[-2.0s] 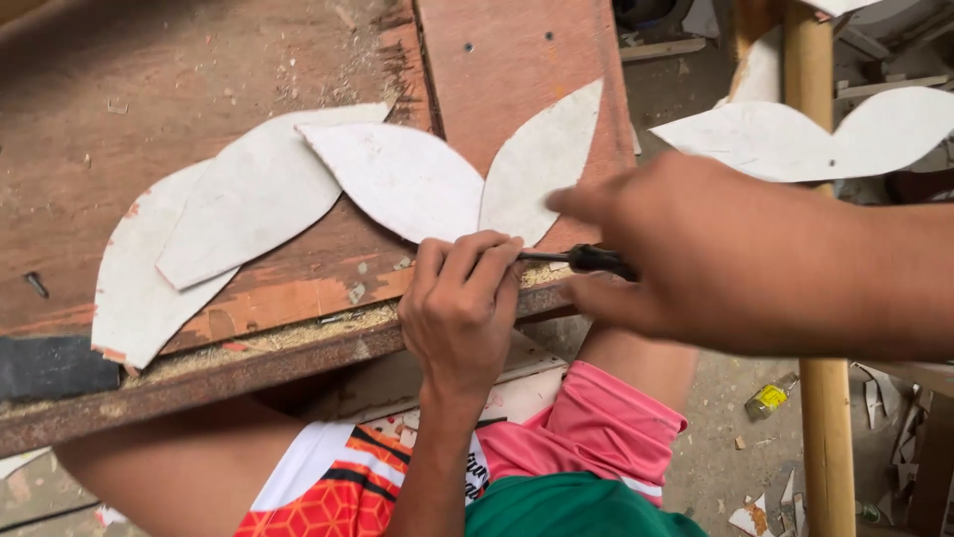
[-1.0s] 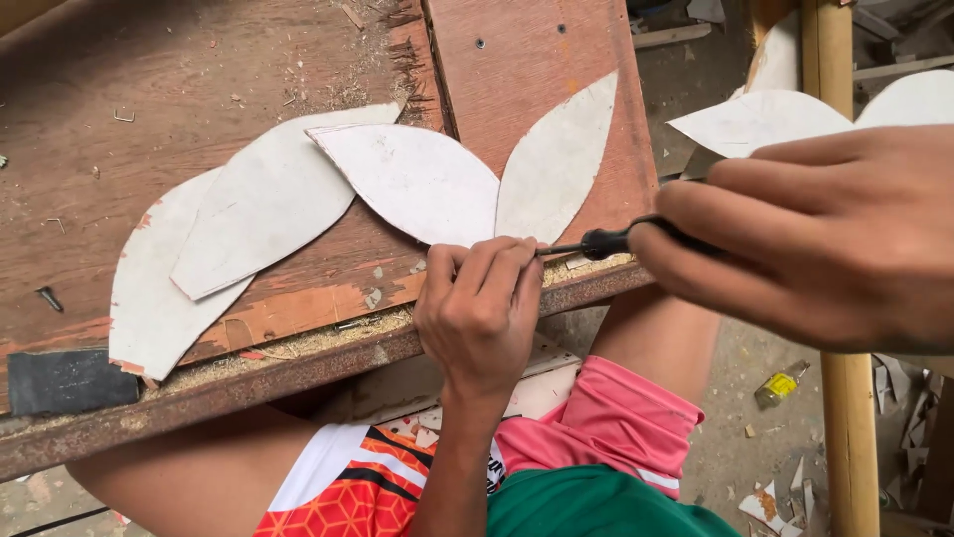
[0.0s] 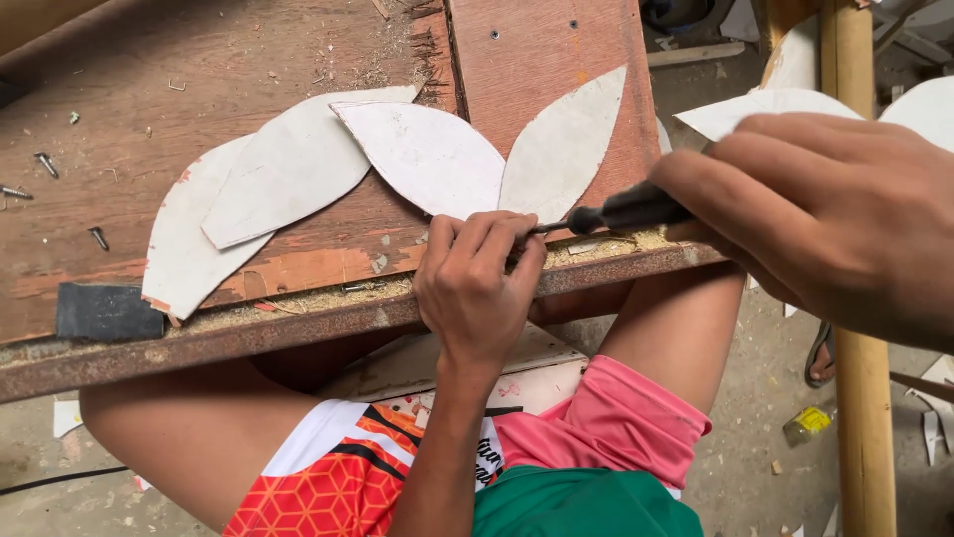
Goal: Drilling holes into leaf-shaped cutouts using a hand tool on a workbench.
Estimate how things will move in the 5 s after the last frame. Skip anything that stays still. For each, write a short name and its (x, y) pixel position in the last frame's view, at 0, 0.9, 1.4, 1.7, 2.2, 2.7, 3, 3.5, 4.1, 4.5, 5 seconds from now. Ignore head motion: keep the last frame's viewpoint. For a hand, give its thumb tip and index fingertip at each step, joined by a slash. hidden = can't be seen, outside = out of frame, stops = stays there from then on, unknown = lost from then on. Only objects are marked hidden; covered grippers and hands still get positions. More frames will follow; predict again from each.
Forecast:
black-handled screwdriver: (611, 215) (603, 223) (602, 220) (598, 205) (609, 220) (598, 222) (601, 207) (595, 220) (594, 213) (591, 209) (579, 249)
off-white leaf cutout: (562, 151) (561, 164) (563, 165) (564, 162) (571, 167) (560, 166) (559, 169) (563, 172) (557, 167) (559, 169) (558, 159)
left hand: (524, 227)/(529, 225) (538, 245)/(503, 213) (541, 247)/(506, 216) (537, 247)/(505, 217) (538, 246)/(505, 208) (540, 247)/(506, 219) (539, 247)/(505, 221) (537, 248)/(505, 222) (540, 248)/(500, 217) (538, 248)/(503, 225) (538, 248)/(505, 227)
right hand: (684, 218)/(661, 172) (643, 213)/(654, 176) (660, 229)/(623, 182) (596, 177)/(685, 165) (623, 240)/(695, 190) (656, 218)/(637, 178) (611, 164)/(730, 187) (589, 190)/(720, 207) (589, 207)/(730, 204) (591, 178)/(743, 188) (619, 256)/(583, 233)

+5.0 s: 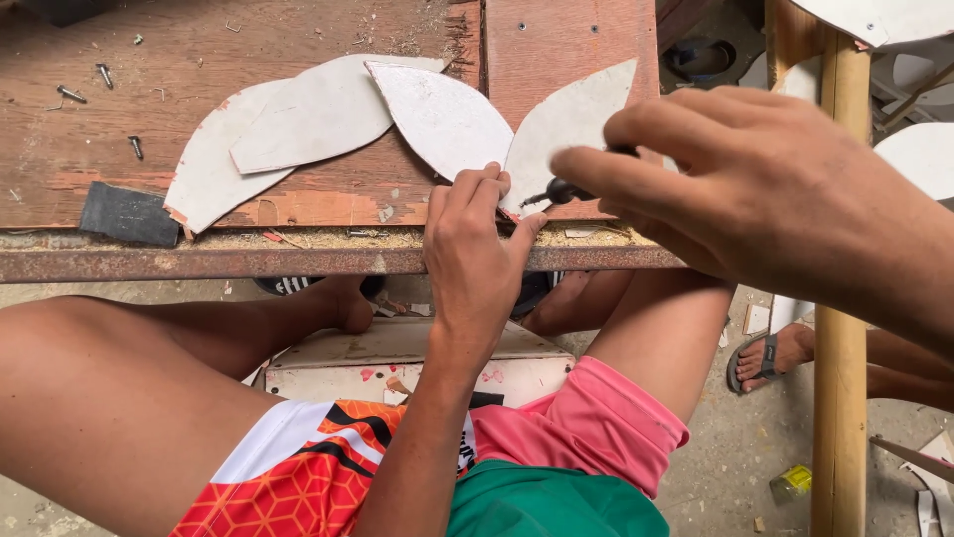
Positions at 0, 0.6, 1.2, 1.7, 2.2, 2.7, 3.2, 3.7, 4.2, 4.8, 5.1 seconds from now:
black-handled screwdriver: (572, 183) (586, 177) (602, 175) (610, 179) (600, 180) (603, 180) (613, 168) (618, 180) (633, 168) (620, 148) (597, 130)
bright white leaf cutout: (444, 119) (444, 121) (448, 121) (450, 127) (452, 128) (452, 125) (462, 134) (462, 134) (462, 134) (463, 112) (457, 107)
off-white leaf cutout: (566, 130) (565, 134) (571, 139) (563, 150) (563, 157) (563, 157) (568, 160) (568, 160) (568, 160) (600, 193) (587, 164)
left hand: (539, 218)/(510, 193) (539, 219)/(508, 190) (540, 217)/(511, 187) (544, 219)/(508, 181) (544, 221)/(512, 185) (545, 222)/(513, 183) (545, 236)/(521, 245) (570, 339)/(499, 333) (568, 366)/(539, 354) (549, 204)/(531, 181) (557, 211)/(513, 199)
right hand: (608, 195)/(578, 167) (653, 167)/(625, 136) (615, 162)/(708, 156) (619, 176)/(685, 155) (645, 163)/(623, 122) (649, 161)/(635, 120) (627, 167)/(636, 112) (631, 174)/(651, 127) (672, 158)/(658, 77) (643, 150)/(656, 104) (630, 129)/(622, 87)

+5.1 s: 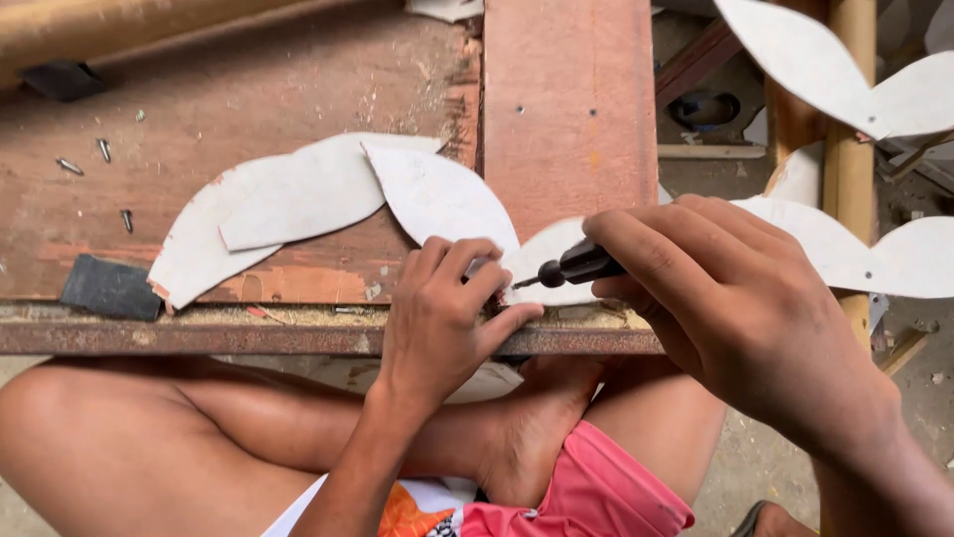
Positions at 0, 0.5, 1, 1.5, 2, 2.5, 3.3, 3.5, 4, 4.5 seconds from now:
black-handled screwdriver: (571, 267) (588, 278) (601, 290) (598, 278) (589, 282) (596, 290) (610, 292) (596, 287) (589, 283) (590, 295)
off-white leaf cutout: (574, 260) (581, 250) (576, 231) stops
left hand: (540, 308)/(496, 294) (548, 301)/(501, 291) (545, 291)/(511, 248) stops
right hand: (605, 268)/(596, 230) (626, 283)/(634, 233) (619, 281)/(728, 312) (632, 295)/(662, 240) (644, 295)/(632, 246) (651, 324)/(632, 266) (648, 260)/(728, 309) (660, 304)/(632, 247) (665, 291)/(636, 253) (623, 321)/(645, 279)

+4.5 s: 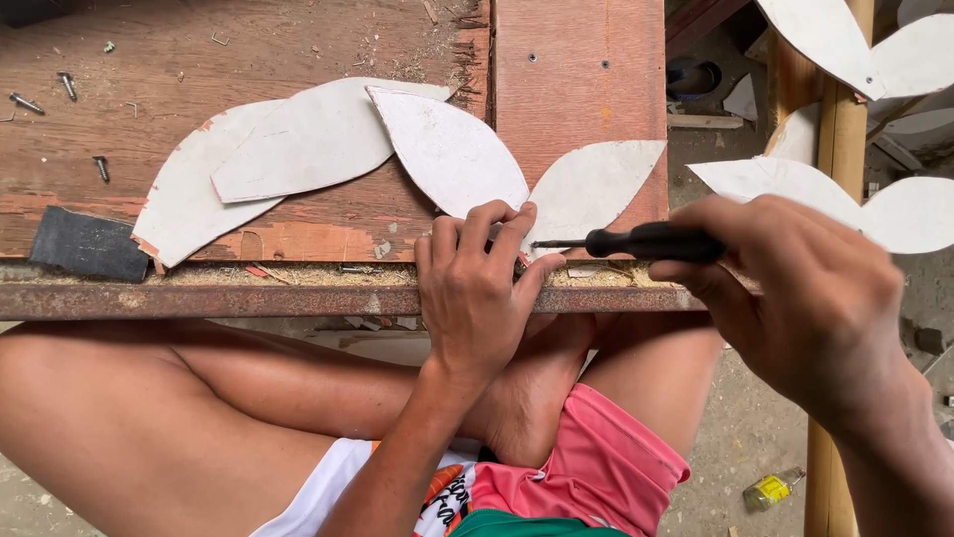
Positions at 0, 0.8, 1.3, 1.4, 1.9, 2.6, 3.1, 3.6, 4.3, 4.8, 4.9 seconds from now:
black-handled screwdriver: (626, 242) (630, 235) (627, 227) (624, 235) (629, 242) (635, 230) (628, 223) (626, 214) (619, 248) (627, 228) (626, 233)
right hand: (663, 266)/(684, 224) (659, 246)/(699, 185) (670, 244)/(690, 181) (714, 236)/(693, 197) (676, 268)/(678, 215) (665, 244)/(710, 197) (682, 232)/(688, 185) (676, 226)/(676, 166) (619, 248)/(727, 265) (626, 236)/(666, 195) (622, 254)/(652, 216)

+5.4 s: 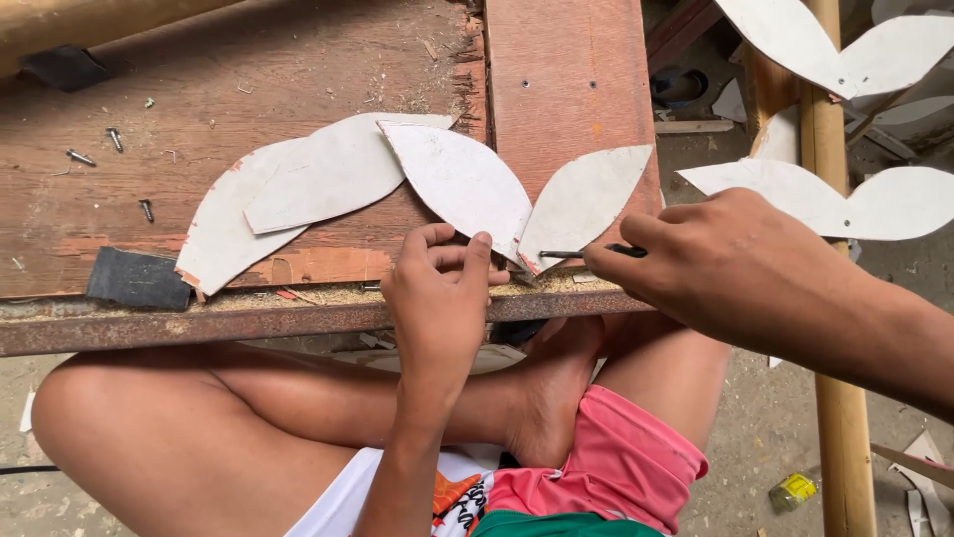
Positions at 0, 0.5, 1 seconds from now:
black-handled screwdriver: (620, 254) (621, 264) (627, 291)
bright white leaf cutout: (459, 182) (489, 158) (538, 177)
off-white leaf cutout: (584, 201) (588, 204) (601, 214)
left hand: (483, 235)/(460, 234) (507, 210)/(503, 243) (532, 237)/(518, 246)
right hand: (657, 271)/(610, 256) (631, 283)/(603, 265) (649, 300)/(610, 286)

